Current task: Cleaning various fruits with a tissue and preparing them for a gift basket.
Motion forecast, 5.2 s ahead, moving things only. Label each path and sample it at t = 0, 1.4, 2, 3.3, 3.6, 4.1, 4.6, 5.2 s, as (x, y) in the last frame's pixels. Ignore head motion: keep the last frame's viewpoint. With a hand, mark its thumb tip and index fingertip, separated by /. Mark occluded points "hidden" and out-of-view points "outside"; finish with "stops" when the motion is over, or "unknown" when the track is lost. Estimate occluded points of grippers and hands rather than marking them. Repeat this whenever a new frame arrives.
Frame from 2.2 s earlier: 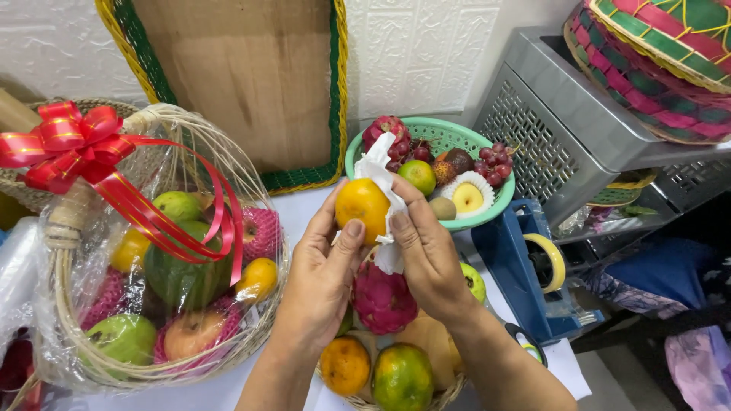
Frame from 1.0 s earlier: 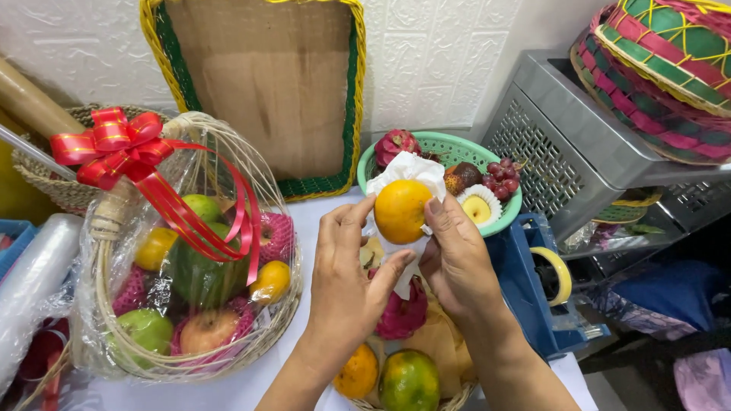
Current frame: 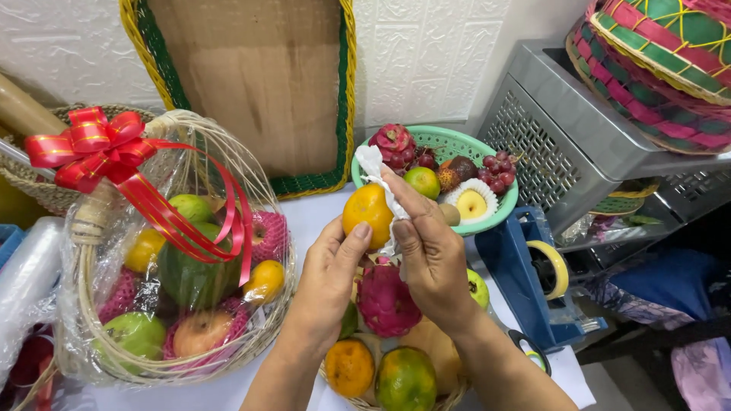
yellow-orange mandarin: (368, 215) (367, 245) (374, 249) (364, 243) (388, 237) (400, 238) (381, 233) (381, 237)
white tissue: (383, 188) (365, 216) (376, 222) (361, 212) (393, 210) (402, 204) (399, 210) (390, 212)
left hand: (366, 226)/(381, 212) (391, 259)/(373, 217) (393, 265)/(371, 232) (381, 255)/(365, 208) (394, 264)/(381, 206) (405, 271)/(396, 204) (398, 255)/(387, 205) (389, 265)/(379, 206)
right hand: (397, 222)/(389, 179) (401, 238)/(370, 213) (391, 227)/(371, 199) (382, 230)/(363, 191) (403, 208)/(377, 190) (409, 191)/(388, 186) (422, 210)/(393, 185) (400, 213)/(379, 184)

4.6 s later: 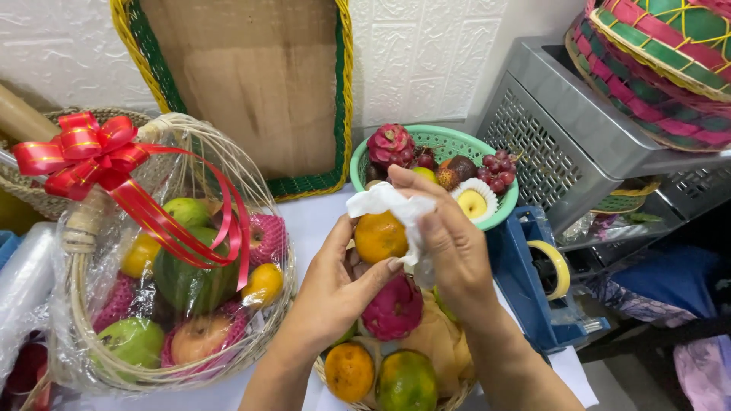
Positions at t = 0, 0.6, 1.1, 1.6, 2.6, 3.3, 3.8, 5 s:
yellow-orange mandarin: (380, 236) (381, 240) (401, 244) (388, 234) (404, 230) (358, 205) (391, 227) hidden
white tissue: (399, 213) (390, 215) (419, 221) (410, 212) (416, 206) (404, 212) (415, 197) (360, 212)
left hand: (399, 260)/(387, 208) (389, 269)/(378, 209) (405, 273)/(396, 207) (396, 260)/(374, 199) (395, 251)/(390, 208) (346, 224)/(344, 197) (397, 251)/(375, 202) (375, 235)/(371, 206)
right hand: (423, 214)/(392, 188) (400, 217)/(378, 187) (410, 198)/(384, 194) (422, 217)/(404, 216) (432, 194)/(412, 196) (421, 190)/(401, 177) (455, 177)/(417, 168) (393, 234)/(393, 222)

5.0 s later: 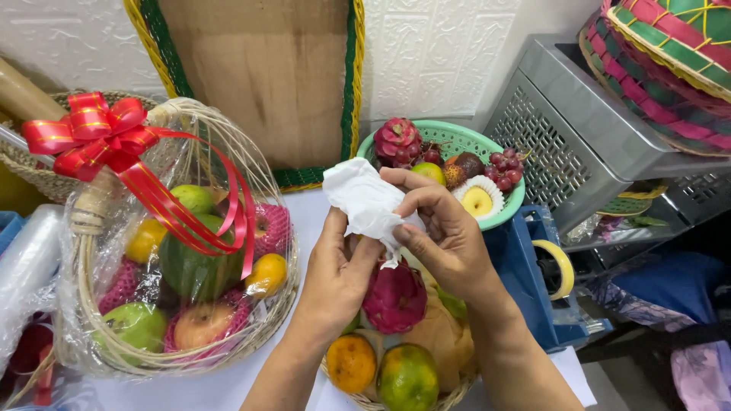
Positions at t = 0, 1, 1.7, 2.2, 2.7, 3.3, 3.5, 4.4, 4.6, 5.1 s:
yellow-orange mandarin: hidden (401, 232) (386, 226) (403, 227) (399, 224) (394, 220) (410, 227) (398, 220) (403, 223) (404, 221)
white tissue: (368, 203) (394, 184) (392, 195) (413, 184) (369, 206) (394, 185) (405, 178) (413, 180) (402, 174) (417, 165)
left hand: (382, 227)/(378, 199) (407, 244)/(392, 192) (410, 246)/(381, 199) (400, 239)/(392, 200) (379, 230)/(372, 191) (402, 240)/(381, 194) (408, 247)/(397, 196) (404, 245)/(381, 194) (403, 247)/(392, 196) (399, 241)/(390, 190)
right hand: (400, 227)/(400, 215) (421, 197)/(413, 179) (423, 211)/(403, 175) (426, 176)/(403, 173) (399, 228)/(379, 210) (418, 192)/(404, 175) (424, 178)/(401, 165) (432, 199)/(416, 175) (429, 187)/(405, 174) (448, 172)/(413, 157)

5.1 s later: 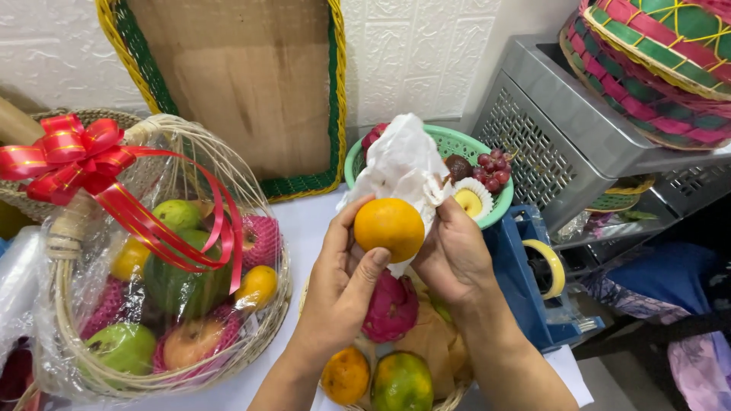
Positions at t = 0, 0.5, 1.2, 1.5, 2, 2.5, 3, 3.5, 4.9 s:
yellow-orange mandarin: (388, 229) (364, 232) (392, 243) (382, 242) (367, 263) (371, 272) (391, 252) (392, 245) (379, 238)
white tissue: (402, 171) (375, 204) (412, 167) (395, 208) (358, 233) (361, 244) (376, 217) (385, 201) (420, 186)
left hand: (384, 251)/(374, 199) (380, 247)/(367, 198) (391, 256)/(381, 212) (389, 253)/(371, 211) (378, 264)/(368, 240) (396, 274)/(376, 232) (404, 282)/(382, 217) (400, 267)/(385, 221) (375, 246)/(373, 223)
right hand: (432, 178)/(398, 164) (400, 228)/(379, 179) (445, 181)/(410, 165) (443, 204)/(391, 185) (391, 257)/(362, 212) (394, 249)/(364, 213) (401, 210)/(383, 196) (403, 201)/(382, 189) (447, 178)/(425, 158)

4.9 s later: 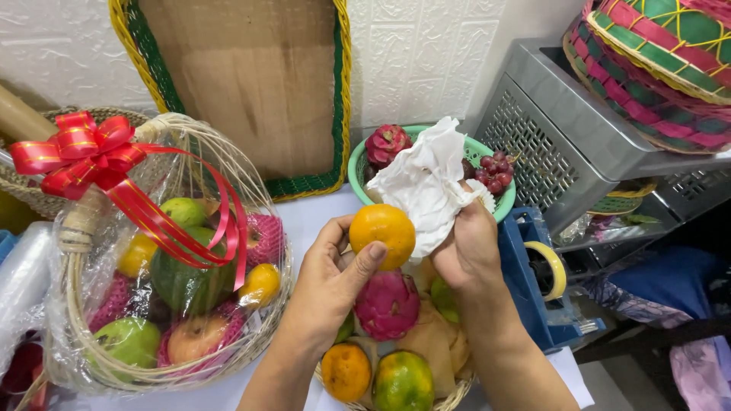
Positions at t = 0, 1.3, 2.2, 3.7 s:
yellow-orange mandarin: (383, 236) (383, 241) (371, 241) (366, 219)
white tissue: (424, 186) (383, 204) (377, 214) (391, 230)
left hand: (380, 244)/(377, 221) (406, 261)/(374, 196) (387, 244)/(378, 224) (377, 234)/(354, 196)
right hand: (451, 178)/(429, 159) (406, 207)/(376, 185) (401, 216)/(372, 184) (404, 206)/(370, 185)

